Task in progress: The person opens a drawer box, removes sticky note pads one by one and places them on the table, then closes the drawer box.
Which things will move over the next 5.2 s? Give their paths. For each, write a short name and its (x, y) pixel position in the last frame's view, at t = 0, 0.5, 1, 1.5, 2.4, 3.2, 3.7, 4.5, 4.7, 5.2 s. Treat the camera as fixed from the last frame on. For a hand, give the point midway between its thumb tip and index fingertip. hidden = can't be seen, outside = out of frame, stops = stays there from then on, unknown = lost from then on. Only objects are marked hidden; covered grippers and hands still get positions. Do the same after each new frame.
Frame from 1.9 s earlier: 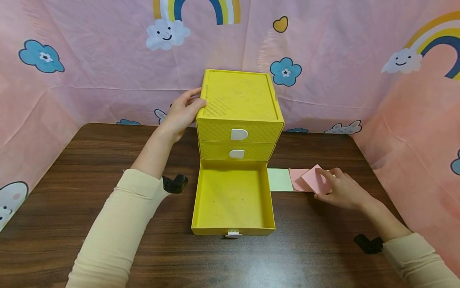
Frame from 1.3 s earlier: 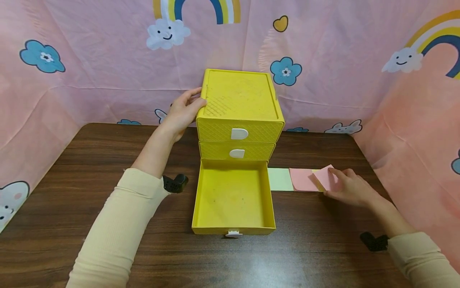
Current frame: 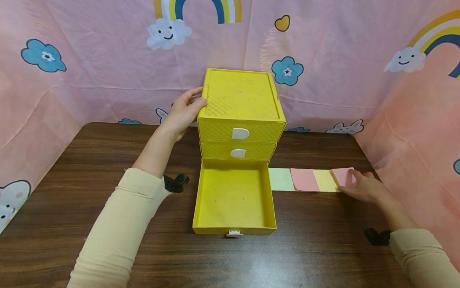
right hand: (337, 179) (341, 179) (341, 179) (340, 179) (340, 180) (340, 180) (341, 179) (338, 176) (334, 175) (322, 175)

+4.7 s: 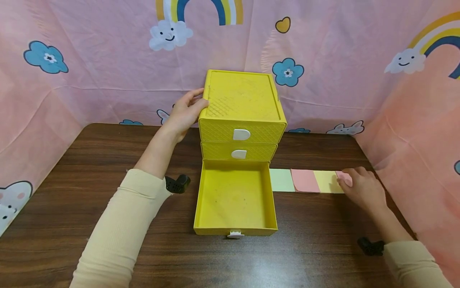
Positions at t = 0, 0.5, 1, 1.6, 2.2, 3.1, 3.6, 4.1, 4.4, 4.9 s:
right hand: (335, 176) (322, 176) (304, 177) (284, 184) (266, 196) (238, 229) (228, 241) (223, 243) (225, 239) (227, 237)

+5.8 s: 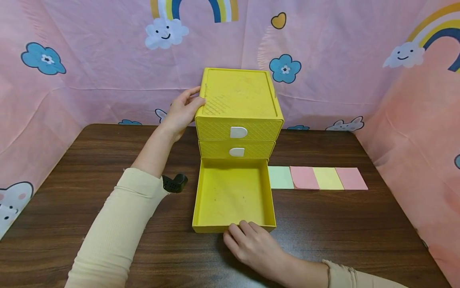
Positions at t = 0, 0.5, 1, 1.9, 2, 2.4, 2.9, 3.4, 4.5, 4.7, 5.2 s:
yellow plastic drawer with white handle: (234, 198) (234, 198) (235, 196) (235, 187) (235, 187) (235, 183) (234, 179) (234, 175) (233, 170) stops
right hand: (227, 232) (225, 232) (228, 228) (232, 211) (231, 209) (230, 203) (229, 194) (228, 185) (227, 174) (226, 172) (227, 167)

